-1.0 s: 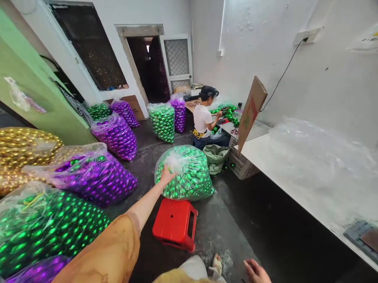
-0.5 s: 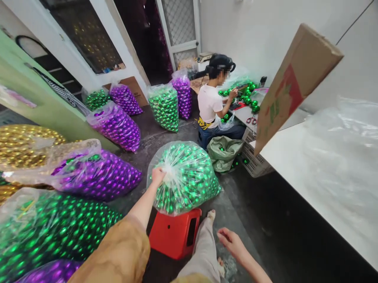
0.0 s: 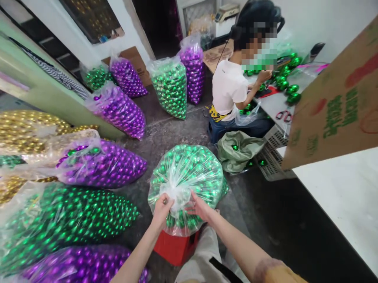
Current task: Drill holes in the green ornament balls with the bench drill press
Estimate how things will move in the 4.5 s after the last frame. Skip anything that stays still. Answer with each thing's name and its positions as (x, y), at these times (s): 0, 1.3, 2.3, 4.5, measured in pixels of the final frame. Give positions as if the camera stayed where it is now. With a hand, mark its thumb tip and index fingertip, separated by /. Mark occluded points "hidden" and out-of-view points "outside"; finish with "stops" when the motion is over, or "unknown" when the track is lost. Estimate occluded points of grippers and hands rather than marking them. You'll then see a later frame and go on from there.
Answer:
clear plastic bag of green ornament balls: (187, 187) (188, 190) (187, 182) outside
left hand: (175, 200)/(169, 204) (189, 216)/(185, 219) (181, 200)/(173, 205) outside/(361, 250)
right hand: (192, 189)/(185, 200) (192, 171)/(198, 164) (191, 208)/(188, 183) outside

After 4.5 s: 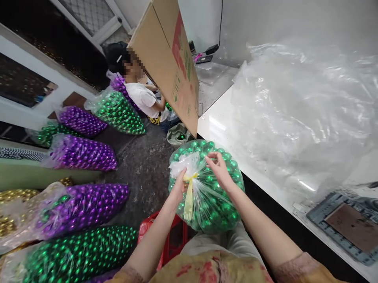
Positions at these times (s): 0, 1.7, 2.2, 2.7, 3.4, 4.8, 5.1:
clear plastic bag of green ornament balls: (207, 187) (215, 188) stops
yellow tie ribbon: (189, 193) (204, 186) (208, 184) (222, 180) (220, 170) (224, 182) (225, 184)
right hand: (206, 156)/(208, 157) (206, 188)/(207, 194) (202, 185)/(206, 196) (222, 173)/(216, 178) (209, 179)/(209, 179) (213, 176)/(210, 185) (215, 179)/(211, 187)

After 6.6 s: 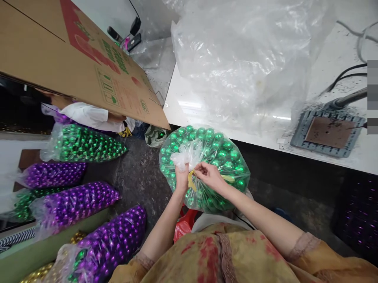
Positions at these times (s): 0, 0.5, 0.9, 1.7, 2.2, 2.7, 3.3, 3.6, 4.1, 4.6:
yellow tie ribbon: (193, 178) (195, 165) (193, 169) (191, 187) (194, 187) (197, 179) (195, 181) (193, 179) (195, 180) (191, 177)
right hand: (195, 172)/(195, 172) (194, 173)/(193, 175) (195, 172)/(195, 173) (195, 179)/(195, 181) (197, 182)/(198, 183) (197, 183)/(198, 185) stops

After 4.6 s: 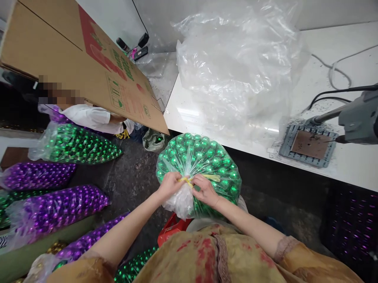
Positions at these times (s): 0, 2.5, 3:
clear plastic bag of green ornament balls: (198, 175) (196, 179) (190, 179)
yellow tie ribbon: (188, 181) (196, 144) (196, 144)
left hand: (184, 175)/(174, 181) (160, 145)/(165, 150) (185, 200)/(172, 176)
right hand: (192, 188)/(192, 190) (181, 178)/(186, 167) (195, 185)/(200, 175)

